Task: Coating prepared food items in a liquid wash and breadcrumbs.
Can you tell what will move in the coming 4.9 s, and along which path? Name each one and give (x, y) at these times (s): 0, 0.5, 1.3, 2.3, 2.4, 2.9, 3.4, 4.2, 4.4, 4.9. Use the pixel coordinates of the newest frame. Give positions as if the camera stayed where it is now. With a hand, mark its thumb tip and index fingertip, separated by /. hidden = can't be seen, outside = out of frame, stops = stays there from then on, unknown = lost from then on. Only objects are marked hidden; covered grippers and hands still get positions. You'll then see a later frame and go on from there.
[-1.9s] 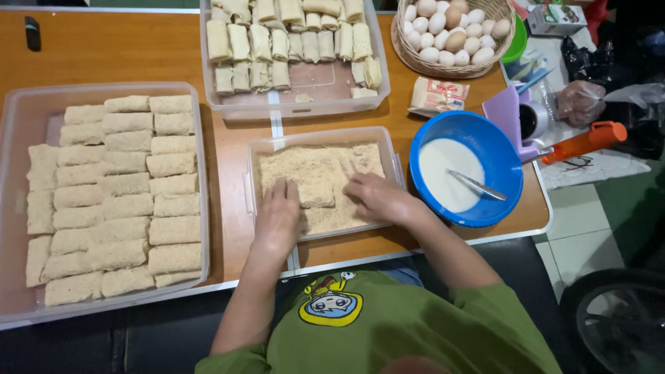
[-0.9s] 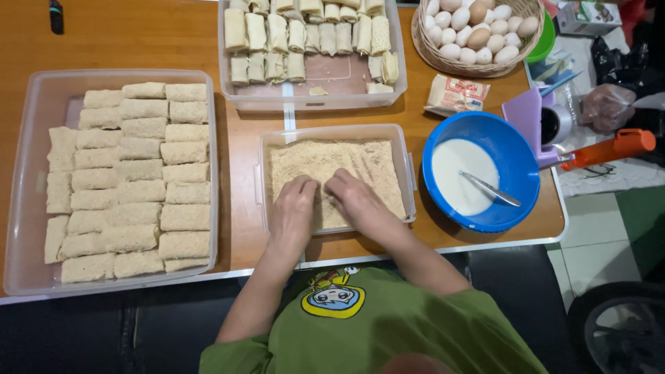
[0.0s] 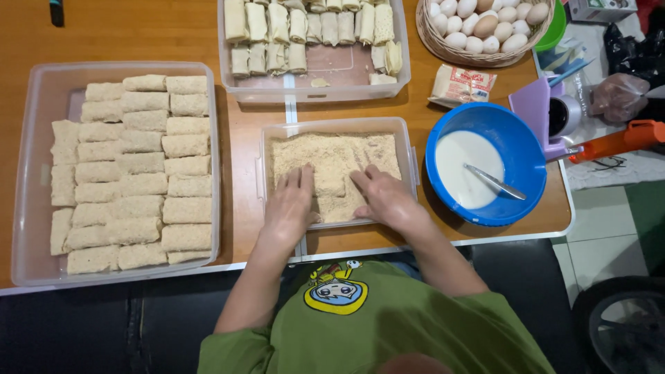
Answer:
breadcrumb-coated roll: (329, 183) (329, 183) (315, 175) (350, 164) stops
left hand: (313, 218)/(308, 166) (302, 205)/(300, 180) (312, 195)/(305, 155) (313, 203)/(310, 181) (316, 206)/(310, 171) (316, 182)/(327, 147) (328, 179)/(331, 159) (322, 183)/(323, 160) (335, 207)/(324, 164) (318, 201)/(322, 181)
right hand: (356, 217)/(355, 180) (363, 188)/(361, 184) (323, 194)/(314, 175) (339, 215)/(339, 184) (328, 218)/(323, 183) (346, 174)/(335, 157) (344, 189)/(337, 155) (335, 193)/(335, 149) (372, 193)/(382, 146) (378, 194)/(378, 186)

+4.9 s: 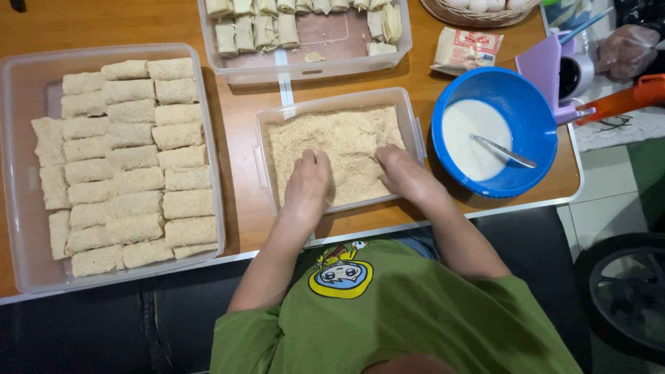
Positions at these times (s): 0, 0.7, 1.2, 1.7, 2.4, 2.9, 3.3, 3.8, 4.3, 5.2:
breadcrumb-coated roll: (354, 141) hidden hidden (337, 148) stops
left hand: (319, 185)/(322, 164) (332, 169)/(336, 143) (322, 170)/(323, 138) (331, 175)/(314, 135) (322, 177)/(316, 164) (319, 161)/(318, 134) (317, 161)/(316, 133) (315, 165)/(315, 132) (309, 143)/(314, 124) (305, 148)/(306, 106)
right hand: (382, 173)/(381, 164) (353, 176)/(347, 139) (349, 166)/(334, 139) (350, 149)/(342, 128) (357, 181)/(356, 167) (344, 173)/(333, 136) (340, 181)/(326, 142) (377, 121)/(367, 114) (328, 120)/(325, 106) (317, 133)/(319, 129)

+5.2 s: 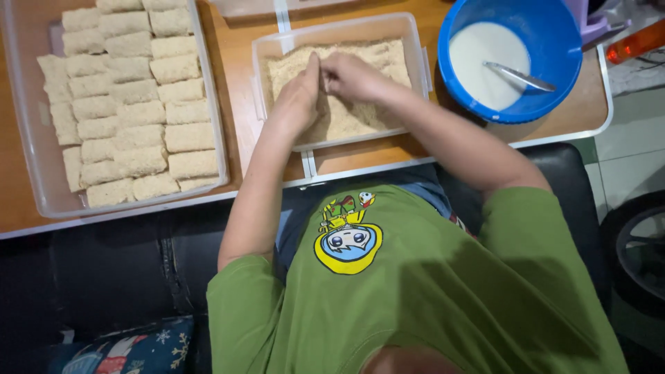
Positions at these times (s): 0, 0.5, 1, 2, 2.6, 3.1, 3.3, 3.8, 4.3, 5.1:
breadcrumb-coated roll: (348, 97) (348, 97) (348, 97) (348, 97) (336, 96) (342, 79) stops
left hand: (312, 103)/(312, 54) (327, 120)/(323, 70) (323, 114)/(322, 84) (317, 145)/(310, 115) (319, 102)/(324, 86) (306, 113)/(315, 88) (304, 136)/(317, 86) (315, 89)/(321, 88) (316, 89)/(320, 85) (309, 143)/(307, 102)
right hand: (325, 85)/(327, 81) (354, 74)/(359, 66) (348, 118)/(346, 80) (378, 131)/(376, 114) (350, 111)/(341, 85) (342, 133)/(317, 119) (353, 141)/(337, 130) (367, 83)/(354, 75) (342, 110)/(332, 60) (375, 140)/(386, 112)

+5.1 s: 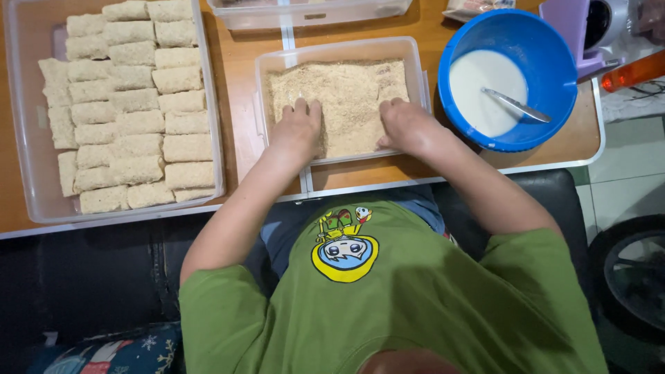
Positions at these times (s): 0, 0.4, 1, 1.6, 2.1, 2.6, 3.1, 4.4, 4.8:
breadcrumb-coated roll: (353, 90) (353, 90) (353, 90) (353, 90) (353, 90) (353, 90) (353, 90) hidden (352, 113)
left hand: (313, 146)/(313, 106) (320, 143)/(322, 123) (338, 93)/(344, 89) (306, 102)/(324, 64) (331, 134)/(321, 89) (324, 153)/(312, 96) (324, 155)/(316, 124) (307, 117)/(314, 102) (314, 131)/(318, 99)
right hand: (379, 147)/(392, 118) (356, 139)/(347, 121) (368, 85)/(368, 78) (341, 97)/(344, 92) (352, 124)/(353, 87) (373, 131)/(389, 114) (341, 151)/(333, 121) (344, 119)/(343, 92) (367, 121)/(372, 104)

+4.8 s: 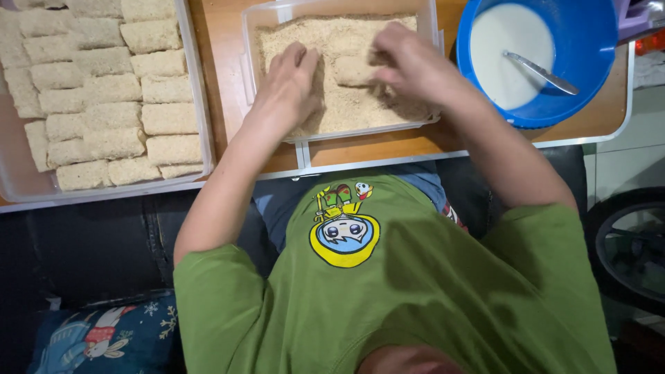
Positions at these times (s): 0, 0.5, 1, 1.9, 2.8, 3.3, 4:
breadcrumb-coated roll: (355, 71) (357, 74) (357, 74) (369, 48) (354, 48) (346, 49) (349, 40)
left hand: (312, 92)/(316, 53) (314, 108)/(313, 80) (304, 64)/(328, 18) (317, 65)/(326, 28) (340, 67)/(333, 34) (342, 62)/(340, 36) (341, 50)/(335, 19)
right hand: (373, 80)/(378, 59) (386, 91)/(387, 72) (363, 53)/(356, 44) (395, 31)/(387, 10) (366, 65)/(365, 46) (358, 73)/(353, 44) (357, 63)/(347, 35)

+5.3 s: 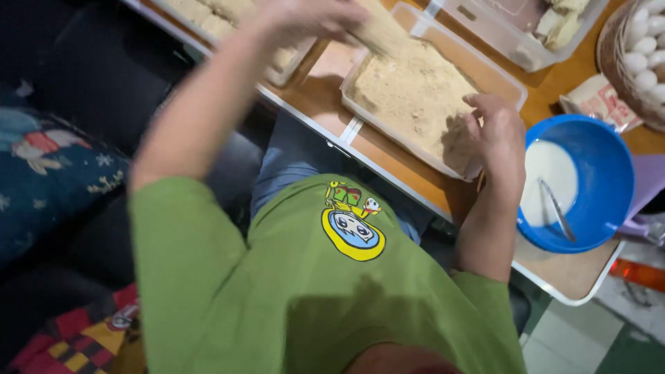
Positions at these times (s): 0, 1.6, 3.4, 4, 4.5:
left hand: (361, 17)/(365, 22) (232, 1)/outside unknown
right hand: (466, 116)/(469, 99) (460, 126)/(462, 108) (459, 141)/(465, 121) (455, 142)/(462, 126) (459, 133)/(463, 122)

